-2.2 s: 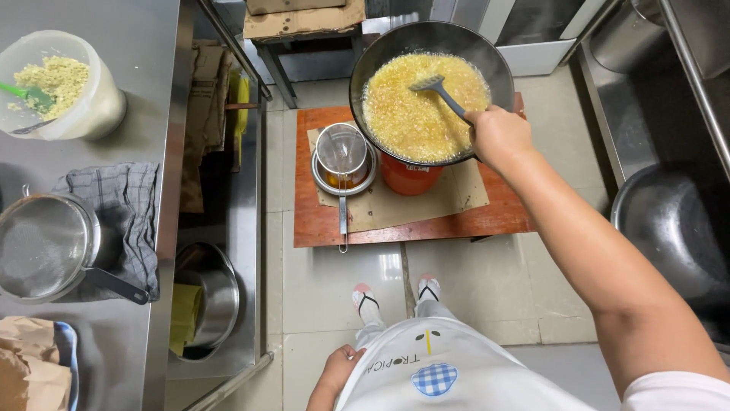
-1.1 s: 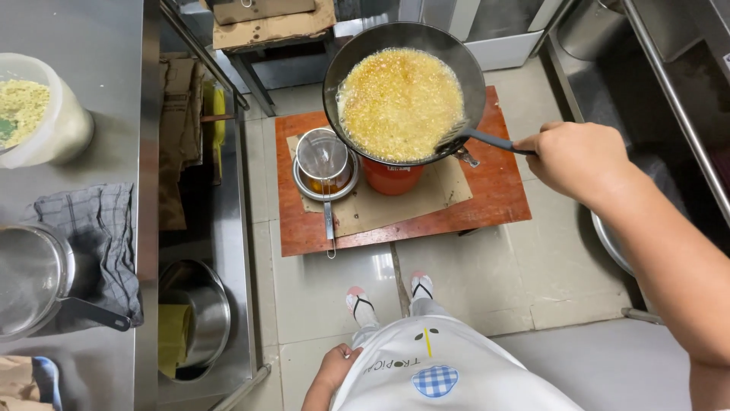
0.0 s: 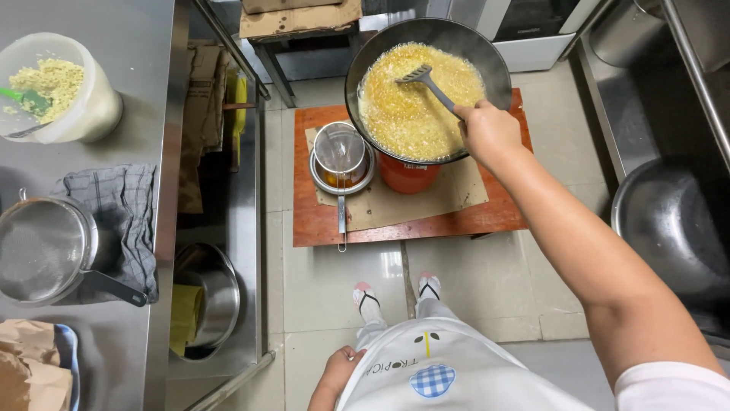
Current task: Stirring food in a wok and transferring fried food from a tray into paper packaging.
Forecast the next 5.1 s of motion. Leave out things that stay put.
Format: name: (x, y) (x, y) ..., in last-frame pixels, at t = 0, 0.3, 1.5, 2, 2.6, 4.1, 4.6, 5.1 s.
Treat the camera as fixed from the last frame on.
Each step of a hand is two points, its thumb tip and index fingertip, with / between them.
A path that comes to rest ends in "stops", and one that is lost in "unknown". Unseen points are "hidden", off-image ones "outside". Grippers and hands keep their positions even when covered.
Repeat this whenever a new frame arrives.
gray slotted spatula: (439, 94) (445, 119) (457, 148) (431, 113) (464, 113) (451, 108) (439, 110) (467, 142)
right hand: (467, 123)/(454, 110) (477, 143)/(463, 141) (498, 172)/(484, 162) (461, 138)/(448, 129) (487, 140)/(481, 130) (481, 135)/(472, 122) (468, 136)/(459, 127) (510, 164)/(490, 160)

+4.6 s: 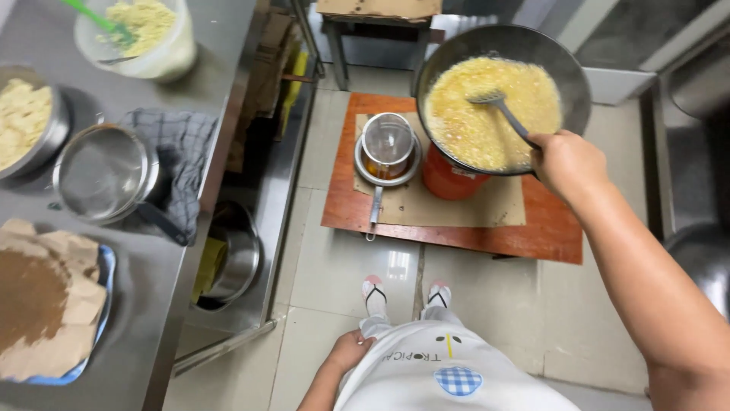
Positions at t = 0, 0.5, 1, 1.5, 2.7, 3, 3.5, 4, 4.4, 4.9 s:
gray slotted spatula: (511, 119) (536, 156) (566, 168) (531, 149) (497, 136) (516, 156) (559, 176) (552, 142) (531, 117) (510, 122)
left hand: (374, 337)/(371, 338) (375, 332)/(362, 340) (377, 331)/(363, 338) (377, 332)/(363, 340) (374, 337)/(360, 344) stops
right hand: (536, 150)/(527, 139) (578, 187)/(554, 179) (627, 201)/(607, 189) (560, 182)/(550, 172) (528, 166)/(510, 155) (548, 185)/(533, 174) (605, 205)/(589, 195) (595, 177)/(570, 162) (559, 154)/(543, 140) (534, 155)/(520, 145)

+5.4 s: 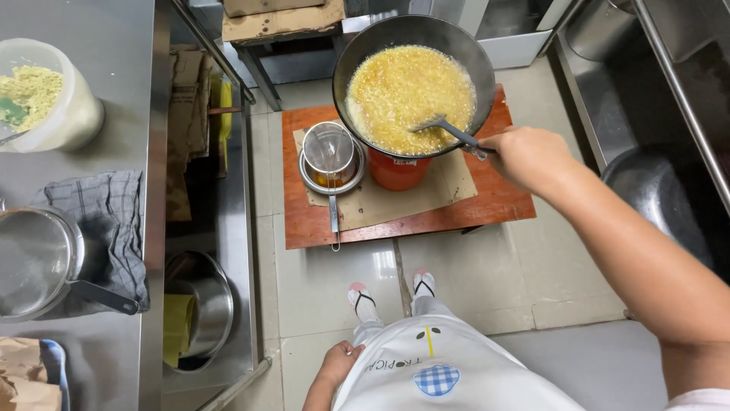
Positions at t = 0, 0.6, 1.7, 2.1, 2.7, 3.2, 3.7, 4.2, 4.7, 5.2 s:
gray slotted spatula: (455, 132) (466, 142) (436, 94) (458, 124) (493, 129) (472, 105) (434, 87) (405, 103) (429, 138) (486, 129)
right hand: (492, 150)/(477, 147) (515, 161)/(497, 154) (468, 121)/(455, 121) (482, 146)/(474, 145) (550, 141)/(530, 137) (511, 126)/(496, 119) (465, 114)/(452, 104) (433, 131)/(424, 122) (465, 158)/(455, 151) (540, 152)/(525, 141)

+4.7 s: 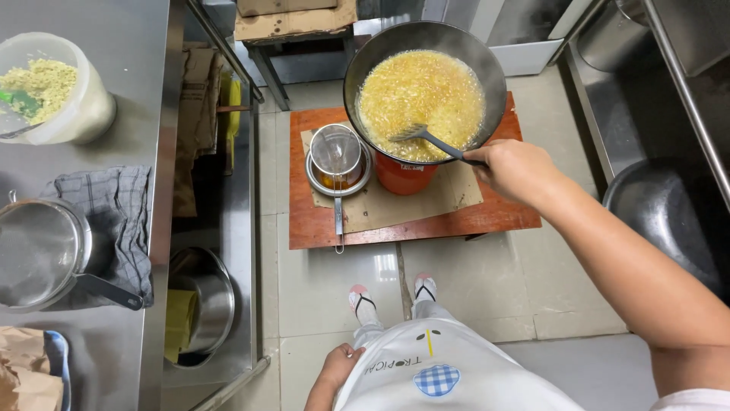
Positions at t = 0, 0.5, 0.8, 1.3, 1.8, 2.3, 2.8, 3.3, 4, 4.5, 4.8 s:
gray slotted spatula: (439, 144) (497, 137) (482, 146) (449, 113) (426, 104) (447, 138) (484, 153) (449, 127) (447, 97) (480, 131) (497, 136)
right hand: (474, 165)/(464, 157) (551, 162)/(536, 151) (526, 169)/(512, 159) (476, 139)/(468, 130) (456, 131)/(443, 123) (482, 159)/(466, 152) (529, 175)/(517, 165) (476, 151)/(467, 145) (485, 129)/(465, 118) (522, 154)/(500, 146) (548, 156)/(532, 150)

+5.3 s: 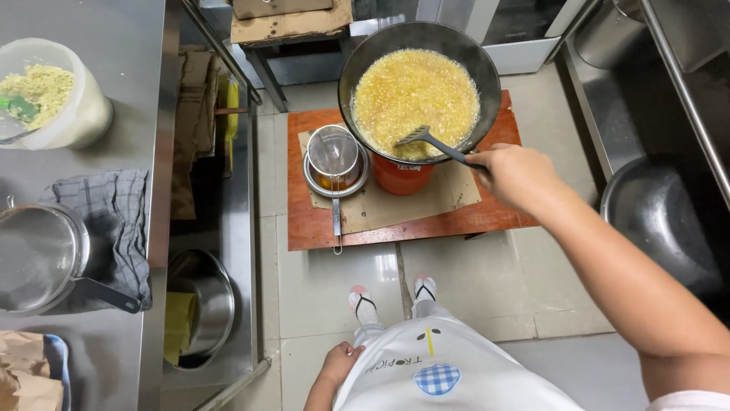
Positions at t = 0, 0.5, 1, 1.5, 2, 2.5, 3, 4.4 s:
gray slotted spatula: (440, 145) (421, 106) (449, 115) (445, 149) (405, 146) (377, 156) (393, 126) (391, 151)
left hand: (364, 345)/(353, 356) (364, 348)/(353, 360) (361, 342)/(350, 339) (449, 223)/(444, 193) (385, 194)/(384, 185) (342, 184)/(347, 181) (367, 164)/(367, 160) (359, 176)/(366, 166)
right hand: (481, 171)/(466, 160) (456, 133)/(438, 122) (480, 143)/(465, 134) (458, 188)/(449, 175) (425, 249)/(413, 234) (462, 298)/(463, 290) (474, 320)/(477, 314) (487, 328)/(490, 324)

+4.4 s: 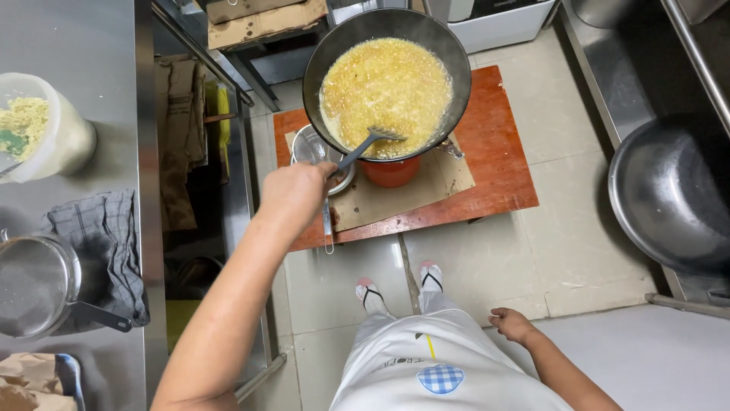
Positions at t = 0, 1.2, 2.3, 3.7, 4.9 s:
gray slotted spatula: (357, 151) (384, 123) (351, 151) (359, 99) (345, 161)
left hand: (326, 180)/(334, 169) (366, 156)/(366, 146) (304, 189)/(324, 181) (327, 141)/(342, 121) (299, 203)/(314, 202)

